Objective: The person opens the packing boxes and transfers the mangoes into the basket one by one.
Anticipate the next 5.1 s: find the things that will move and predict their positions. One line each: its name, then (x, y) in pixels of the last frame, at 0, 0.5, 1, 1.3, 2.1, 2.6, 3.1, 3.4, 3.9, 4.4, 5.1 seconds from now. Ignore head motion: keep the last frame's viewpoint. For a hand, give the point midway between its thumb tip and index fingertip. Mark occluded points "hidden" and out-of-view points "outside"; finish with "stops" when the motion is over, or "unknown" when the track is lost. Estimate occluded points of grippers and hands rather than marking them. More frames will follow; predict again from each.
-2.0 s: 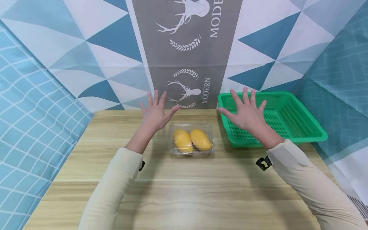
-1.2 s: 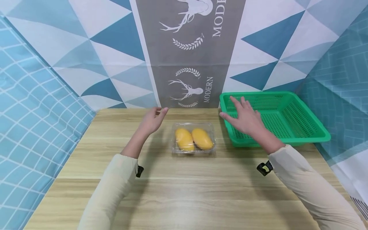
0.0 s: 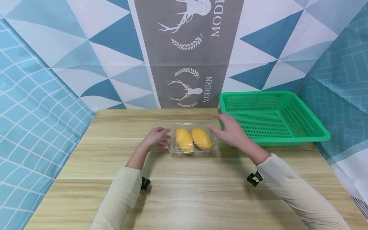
right hand: (208, 121) (199, 128) (187, 135) (181, 139) (174, 144) (172, 147) (172, 147) stops

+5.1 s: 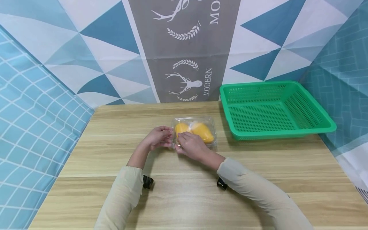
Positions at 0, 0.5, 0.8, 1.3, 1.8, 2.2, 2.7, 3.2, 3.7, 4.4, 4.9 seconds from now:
right hand: (174, 144) (173, 144) (174, 144) (174, 143) (174, 145) (180, 143) (191, 140) (201, 140) stops

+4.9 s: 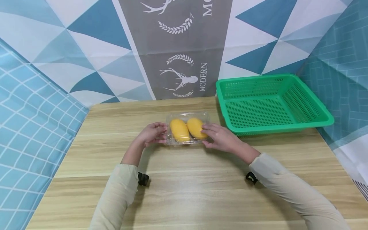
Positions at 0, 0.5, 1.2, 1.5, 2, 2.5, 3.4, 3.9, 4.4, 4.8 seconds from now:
left hand: (163, 128) (163, 128) (163, 127) (163, 128) (161, 126) (159, 118) (159, 108) (159, 104) stops
right hand: (200, 138) (200, 138) (200, 139) (200, 139) (202, 136) (200, 126) (203, 98) stops

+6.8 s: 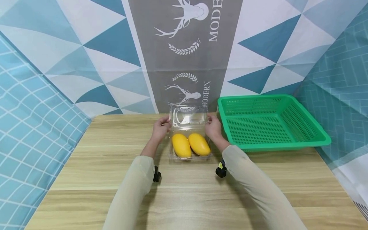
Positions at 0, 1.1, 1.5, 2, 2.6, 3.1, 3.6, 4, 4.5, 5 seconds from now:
left hand: (167, 119) (166, 122) (166, 124) (166, 124) (164, 126) (165, 129) (164, 132) (165, 134) stops
right hand: (205, 118) (204, 121) (204, 121) (204, 121) (204, 120) (203, 121) (203, 123) (202, 126) (201, 130) unknown

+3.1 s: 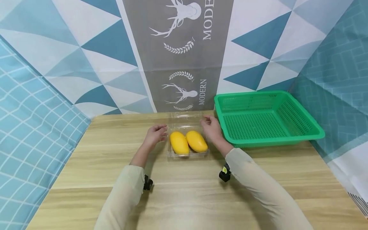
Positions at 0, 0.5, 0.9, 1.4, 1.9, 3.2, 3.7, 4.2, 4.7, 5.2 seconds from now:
left hand: (162, 127) (162, 130) (163, 133) (163, 134) stops
right hand: (200, 118) (200, 120) (199, 124) (197, 127) unknown

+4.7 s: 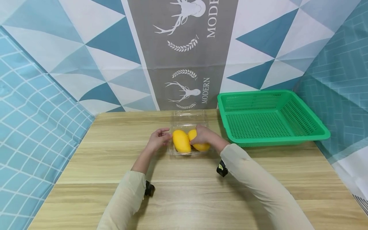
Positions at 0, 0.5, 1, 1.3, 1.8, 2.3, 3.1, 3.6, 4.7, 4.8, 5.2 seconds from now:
yellow mango: (199, 141) (199, 139) (199, 138) (199, 137) (198, 136) (197, 134) (197, 131) (198, 129) (200, 125) stops
right hand: (190, 135) (190, 137) (190, 134) (190, 133) (190, 130) (188, 128) (188, 123) (189, 121) (192, 116) (192, 116) (194, 114)

